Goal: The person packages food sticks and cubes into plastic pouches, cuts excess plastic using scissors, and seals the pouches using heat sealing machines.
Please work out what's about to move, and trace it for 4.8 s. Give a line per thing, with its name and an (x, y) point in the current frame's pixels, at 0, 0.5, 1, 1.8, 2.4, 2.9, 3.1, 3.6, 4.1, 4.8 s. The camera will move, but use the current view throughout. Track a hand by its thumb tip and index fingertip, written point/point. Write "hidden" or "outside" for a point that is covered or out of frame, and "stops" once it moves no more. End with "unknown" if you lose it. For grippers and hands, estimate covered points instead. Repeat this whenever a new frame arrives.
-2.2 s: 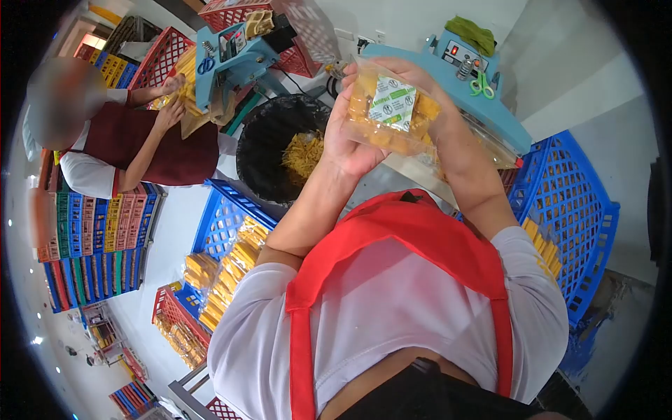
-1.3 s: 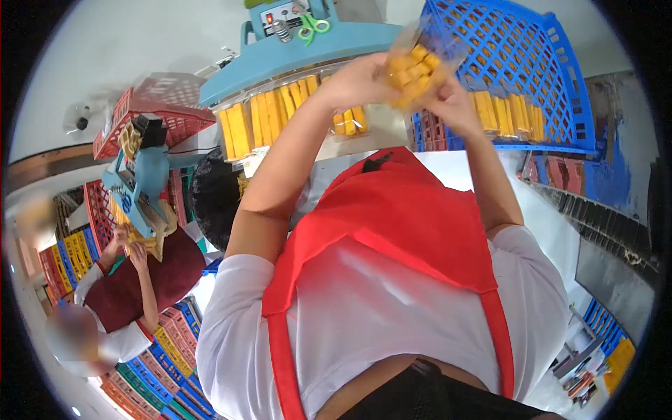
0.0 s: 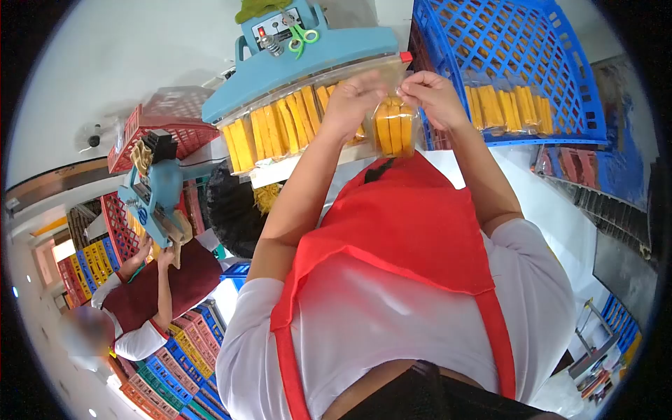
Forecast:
clear pouch of yellow sticks: (395, 124) (397, 128) (402, 133) (410, 134) (408, 102) (400, 95) (394, 91) (382, 95) (381, 95) (369, 101)
left hand: (383, 93)/(383, 78) (377, 89)/(374, 79) (400, 106)/(406, 102) (407, 104)/(410, 100) (392, 71)/(396, 69) (380, 65)/(374, 63) (394, 84)/(380, 65) (363, 135)/(352, 104) (362, 136)/(350, 102) (339, 131)/(327, 97)
right hand: (404, 87)/(402, 85) (405, 85)/(408, 69) (410, 90)/(409, 77) (417, 104)/(412, 103) (415, 68)/(414, 69) (402, 77)/(398, 67) (394, 76)/(389, 67) (379, 81)/(379, 73) (377, 82)/(383, 73) (384, 81)/(398, 82)

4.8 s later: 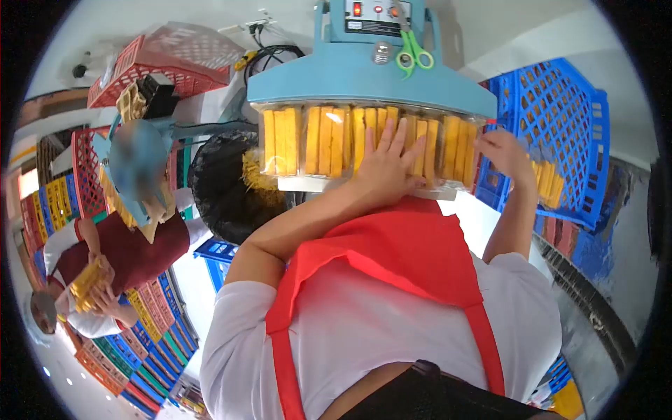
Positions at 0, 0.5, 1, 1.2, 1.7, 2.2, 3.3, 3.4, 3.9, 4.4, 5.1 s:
clear pouch of yellow sticks: hidden (315, 317) (315, 317) (315, 317) (315, 317) (310, 316) (179, 301) (166, 286) (160, 261) (176, 257) (189, 270)
left hand: (423, 180)/(423, 137) (306, 210)/(301, 204) (299, 290)/(299, 288) (305, 291)/(312, 290) (318, 324)/(316, 328) (295, 316)/(297, 325) (186, 356)/(184, 351) (166, 348)/(164, 344) (168, 333)/(139, 310) (180, 322)/(153, 306) (192, 338)/(172, 307)
right hand: (477, 143)/(484, 146) (284, 83)/(285, 62) (266, 82)/(281, 57) (267, 83)/(283, 56) (264, 83)/(282, 57) (266, 75)/(283, 55) (191, 258)/(200, 249) (172, 273)/(179, 274) (160, 295)/(161, 295) (192, 314)/(155, 284) (197, 273)/(202, 274)

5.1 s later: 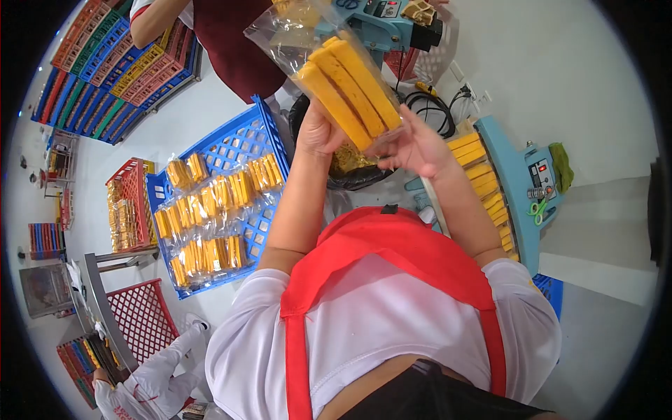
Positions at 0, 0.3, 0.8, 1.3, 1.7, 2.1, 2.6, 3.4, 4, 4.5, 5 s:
clear pouch of yellow sticks: (342, 88) (364, 86) (399, 124) (383, 111) (385, 123) (391, 125) (332, 169) (284, 236) stops
clear pouch of yellow sticks: (223, 194) (223, 194) (223, 194) (223, 194) (223, 194) (223, 194) (223, 194) (223, 194) (223, 194) (222, 192) (247, 149)
left hand: (309, 95)/(341, 68) (381, 115)/(351, 62) (399, 155)/(348, 68) (367, 106)/(376, 80) (359, 116)/(379, 110) (359, 116)/(379, 110) (314, 144)/(338, 141) (280, 239)/(283, 234) (280, 243)/(272, 247) (230, 200)/(232, 202) (181, 151)/(179, 148)
right hand: (407, 103)/(379, 106) (414, 99)/(388, 96) (426, 94)/(392, 87) (408, 97)/(402, 56) (374, 95)/(351, 102) (383, 95)/(355, 100) (350, 81)/(333, 92) (284, 243)/(287, 247) (314, 238)/(316, 242) (324, 214)/(326, 218) (292, 135)/(273, 162)

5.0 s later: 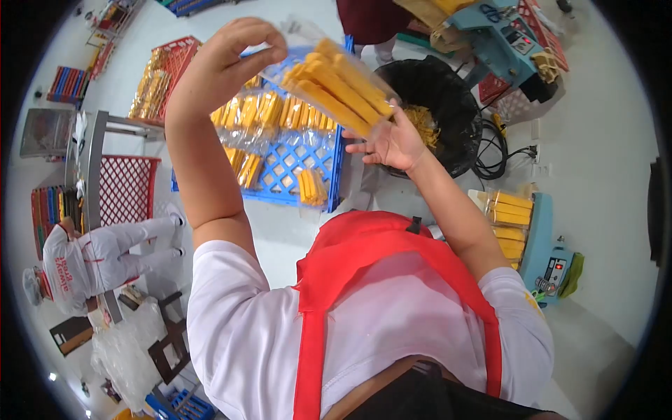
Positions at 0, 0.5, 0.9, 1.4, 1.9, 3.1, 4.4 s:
clear pouch of yellow sticks: (334, 88) (429, 27) (438, 51) (443, 106) (420, 46) (452, 66) (543, 144)
yellow food stick: hidden hidden hidden hidden hidden (519, 98) (543, 270)
yellow food stick: hidden hidden hidden hidden hidden (511, 106) (533, 259)
left hand: (278, 54)/(277, 49) (461, 67)/outside (432, 63)/(446, 26) (392, 56)/(451, 75) (347, 27)/(378, 5) (390, 33)/(434, 18) (545, 108)/(563, 119)
right hand: (388, 103)/(353, 115) (498, 107)/(488, 59) (490, 132)/(482, 85) (543, 75)/(536, 72) (511, 113)/(502, 84) (529, 148)/(553, 135) (530, 287)/(539, 288)

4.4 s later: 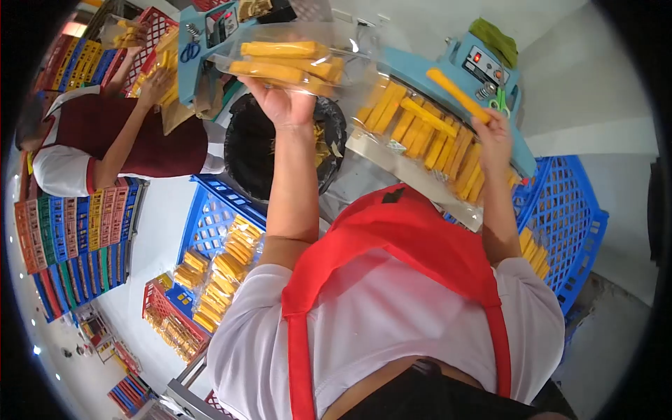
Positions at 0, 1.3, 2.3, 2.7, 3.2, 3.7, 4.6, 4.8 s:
clear pouch of yellow sticks: (297, 65) (317, 74) (324, 89) (314, 93) (330, 86) (299, 74) (298, 80) (292, 87)
yellow food stick: (459, 96) (365, 93) (339, 106) (325, 115) hidden hidden hidden hidden
yellow food stick: (428, 117) (428, 117) (428, 117) (428, 117) (428, 115) (427, 114) (354, 75) (334, 76)
left hand: (236, 78)/(260, 43) (264, 73)/(297, 40) (281, 85)/(313, 54) (267, 89)/(314, 51) (281, 87)/(311, 57) (247, 82)/(267, 52) (253, 82)/(274, 53) (246, 93)/(268, 61)
right hand: (471, 121)/(479, 109) (395, 122)/(405, 102) (377, 150)/(373, 71) (366, 162)/(351, 98) (375, 122)/(372, 99) (445, 133)/(446, 115) (393, 99)/(400, 80) (376, 102)/(382, 79)

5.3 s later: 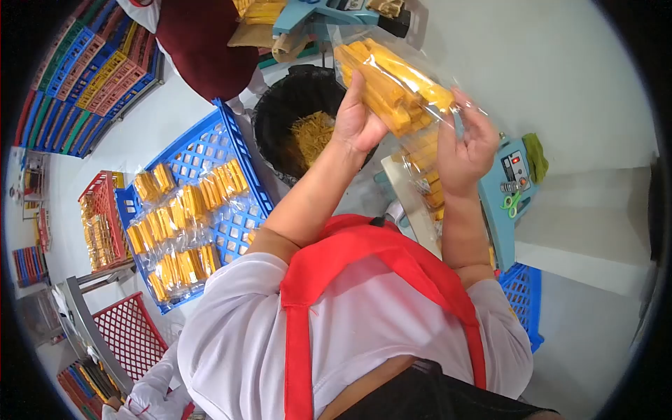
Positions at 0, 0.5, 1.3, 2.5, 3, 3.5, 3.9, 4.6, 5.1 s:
clear pouch of yellow sticks: (392, 87) (348, 65) (311, 87) (364, 29) (407, 46) (380, 38) (354, 39) (327, 47) (291, 47)
green-handled scissors: (513, 201) (513, 201) (513, 201) (513, 201) (513, 201) (513, 197) (519, 208) (413, 134) (410, 112)
left hand: (353, 70)/(384, 59) (304, 61)/(339, 41) (332, 116)/(272, 62) (321, 14)/outside (377, 27)/(390, 16) (346, 19)/(364, 4) (319, 18)/(335, 5) (296, 32)/(307, 15) (253, 39)/(268, 18)
right hand: (442, 117)/(462, 103) (398, 103)/(421, 35) (294, 27)/outside (499, 113)/(507, 90) (514, 207)/(524, 204) (511, 202)/(522, 189) (514, 210)/(522, 199) (416, 146)/(414, 108) (423, 135)/(413, 98)

